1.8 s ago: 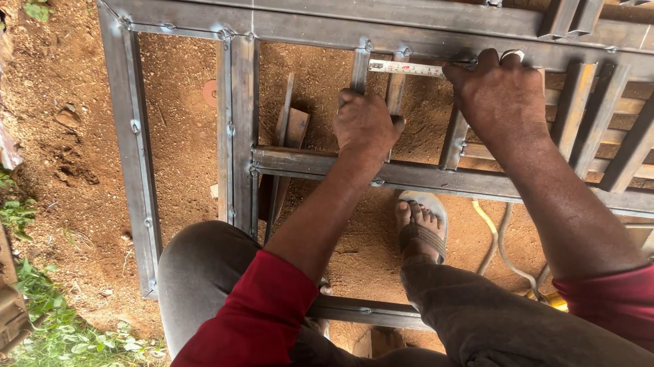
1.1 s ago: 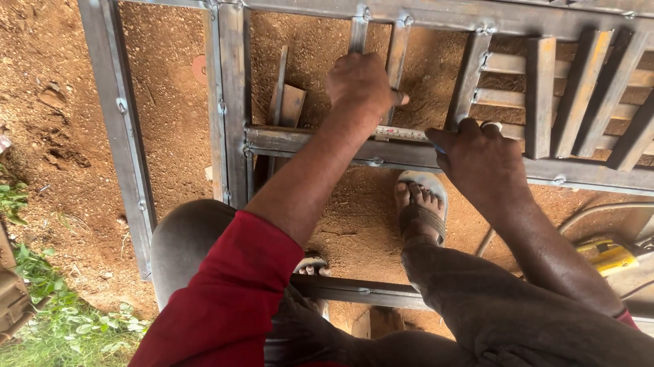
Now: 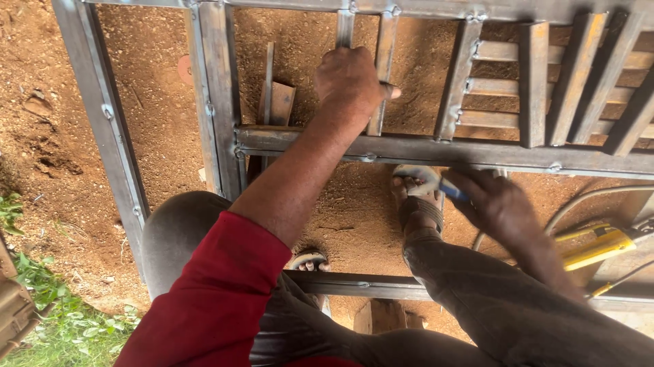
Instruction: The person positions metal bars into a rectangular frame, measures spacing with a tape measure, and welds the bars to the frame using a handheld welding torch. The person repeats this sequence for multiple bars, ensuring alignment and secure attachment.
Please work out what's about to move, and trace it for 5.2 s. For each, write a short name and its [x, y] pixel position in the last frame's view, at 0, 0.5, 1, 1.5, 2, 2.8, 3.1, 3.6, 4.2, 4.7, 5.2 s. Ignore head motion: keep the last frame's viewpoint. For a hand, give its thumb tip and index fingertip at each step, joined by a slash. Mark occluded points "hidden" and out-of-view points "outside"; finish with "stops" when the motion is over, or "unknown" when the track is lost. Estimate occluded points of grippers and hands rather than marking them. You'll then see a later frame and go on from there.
blue tape measure: [455, 189] [503, 199] stops
yellow welding electrode holder: [598, 246] [610, 230] [573, 235] [449, 186] [456, 192] [452, 194] [454, 195] [465, 177] [436, 191] [429, 191] [430, 199]
short square steel bar: [382, 73] [353, 69] [369, 77] [365, 78] [365, 76] [364, 75] [365, 76] [367, 82] [369, 79] [375, 69] [371, 78]
left hand: [392, 94]/[357, 77] [369, 94]/[331, 89] [380, 96]/[335, 75] [376, 99]/[337, 86] [382, 104]/[342, 88] [383, 103]/[338, 89] [381, 102]/[341, 88] [384, 104]/[342, 83] [380, 101]/[343, 87] [382, 83]/[354, 77] [383, 102]/[350, 88]
right hand: [447, 191]/[443, 175] [526, 215]/[547, 202] [582, 240]/[561, 225] [438, 226]/[451, 168] [439, 229]/[441, 169] [435, 230]/[435, 168] [432, 232]/[436, 173] [450, 220]/[473, 166] [436, 227]/[451, 176] [432, 218]/[440, 172] [435, 221]/[420, 194]

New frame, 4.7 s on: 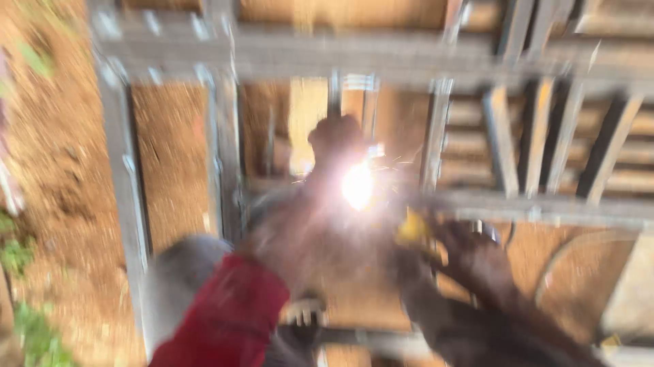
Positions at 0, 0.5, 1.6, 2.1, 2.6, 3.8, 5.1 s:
yellow welding electrode holder: [417, 229] [418, 237] [412, 146] [419, 162] [418, 162] outside outside
short square steel bar: [369, 127] [365, 135] [362, 133] [366, 137] [366, 137] [379, 138] [371, 132]
short square steel bar: [542, 22] [542, 22] [542, 22] [542, 22] [542, 22] [542, 22] [546, 7]
left hand: [375, 139]/[352, 134] [376, 154]/[348, 143] [381, 152]/[349, 136] [365, 140]/[353, 128] [370, 146]/[354, 131] [381, 155]/[355, 105] [377, 149]/[337, 146]
right hand: [426, 258]/[428, 214] [429, 261]/[412, 234] [410, 181]/[441, 131] [405, 183]/[428, 129] [402, 181]/[428, 128] [653, 297]/outside [482, 26]/outside

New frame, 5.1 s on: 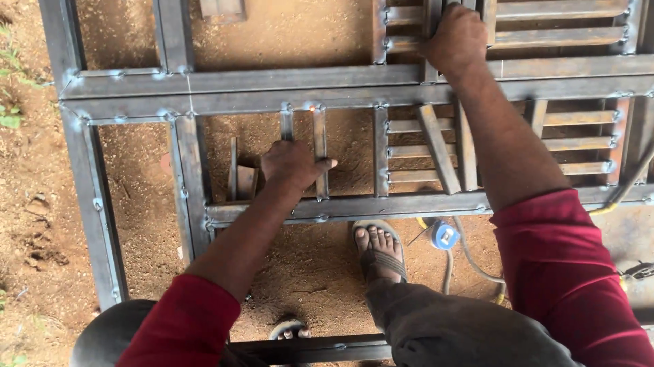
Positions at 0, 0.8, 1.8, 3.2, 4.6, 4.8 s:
blue tape measure: [443, 236] hidden hidden hidden [442, 240] [421, 238]
short square steel bar: [455, 36] [355, 149] [358, 156] [353, 156] [395, 226] [398, 220]
left hand: [334, 168]/[297, 169] [360, 140]/[343, 143] [367, 150]/[356, 157] [367, 150]/[352, 155] [410, 225]/[403, 210] [407, 229]/[400, 209]
right hand: [415, 50]/[459, 13] [349, 173]/[362, 156] [358, 176]/[364, 169] [360, 174]/[362, 176] [436, 262]/[443, 223] [406, 251]/[422, 221]

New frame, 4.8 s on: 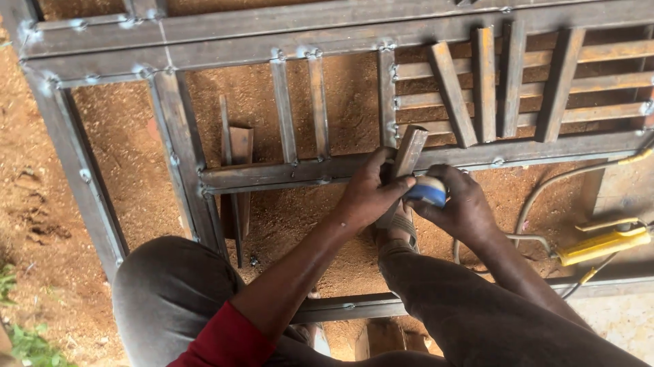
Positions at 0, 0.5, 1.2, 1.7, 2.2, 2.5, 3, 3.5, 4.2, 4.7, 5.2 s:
blue tape measure: [427, 192] [411, 148] [434, 74] [425, 68] [422, 68] [415, 67] [412, 66] [411, 66] [406, 70] [406, 67] [423, 193]
short square steel bar: [402, 171] [337, 130] [355, 105] [354, 97] [351, 104] [351, 104] [350, 104] [350, 103] [349, 106] [348, 103] [349, 109]
left hand: [412, 182]/[404, 162] [357, 135]/[340, 112] [367, 103]/[357, 114] [362, 102]/[342, 96] [363, 101]/[355, 105] [363, 104]/[358, 110] [358, 107]/[354, 111] [359, 106]/[355, 110] [357, 109]/[352, 109] stops
right hand: [411, 206]/[429, 173] [403, 150]/[386, 131] [428, 89]/[414, 64] [420, 89]/[402, 63] [421, 86]/[404, 63] [414, 84]/[400, 61] [410, 85]/[398, 64] [408, 84]/[394, 64] [407, 90]/[396, 71] [409, 83]/[396, 62] [408, 203]/[402, 186]

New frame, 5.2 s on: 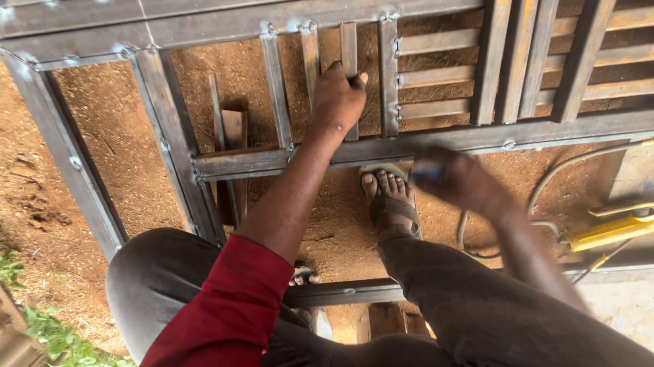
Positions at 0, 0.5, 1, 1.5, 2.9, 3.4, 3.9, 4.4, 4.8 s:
blue tape measure: [429, 173] hidden hidden hidden [468, 189] [408, 141] [551, 56] [513, 41] [481, 28]
short square steel bar: [350, 80] [348, 76] [348, 73] [350, 73] [354, 76] [383, 109] [349, 75] stops
left hand: [360, 78]/[349, 80] [360, 72]/[344, 77] [359, 74]/[345, 78] [361, 74]/[347, 76] [367, 82]/[352, 83] [401, 124]/[389, 105] [358, 75]/[358, 79] [360, 71]/[365, 77] [359, 72]/[360, 72]
right hand: [412, 183]/[407, 165] [358, 134]/[365, 122] [345, 132]/[362, 127] [348, 127]/[362, 120] [454, 204]/[455, 187] [396, 155]/[406, 117] [530, 69]/[512, 40] [498, 62]/[481, 32] [468, 55]/[450, 24]

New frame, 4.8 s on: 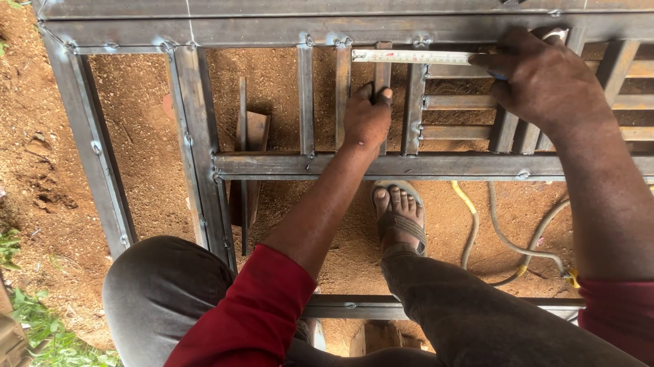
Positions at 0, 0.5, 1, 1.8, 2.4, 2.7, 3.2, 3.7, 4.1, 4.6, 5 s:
blue tape measure: [511, 65] [506, 64] [508, 61] [508, 65] [477, 221] [452, 255] stops
yellow welding electrode holder: [574, 278] [574, 278] [574, 278] [574, 278] [574, 278] [574, 278] [645, 279] [445, 123] [441, 106] [454, 117] [462, 140]
left hand: [388, 94]/[387, 95] [388, 92]/[387, 92] [387, 95]/[387, 93] [389, 92]/[391, 92] [379, 97]/[380, 95] [377, 95]/[376, 92] [387, 97]/[390, 100] [387, 96]/[392, 100] [386, 87]/[388, 90] [386, 80]/[393, 80] [383, 85]/[380, 92]
right hand: [496, 89]/[481, 59] [498, 84]/[483, 59] [497, 85]/[479, 59] [500, 80]/[487, 60] [465, 229]/[463, 215] [547, 237]/[558, 229] outside [423, 154]/[454, 106] [411, 149]/[454, 97] [416, 142]/[458, 84] [410, 146]/[435, 103]

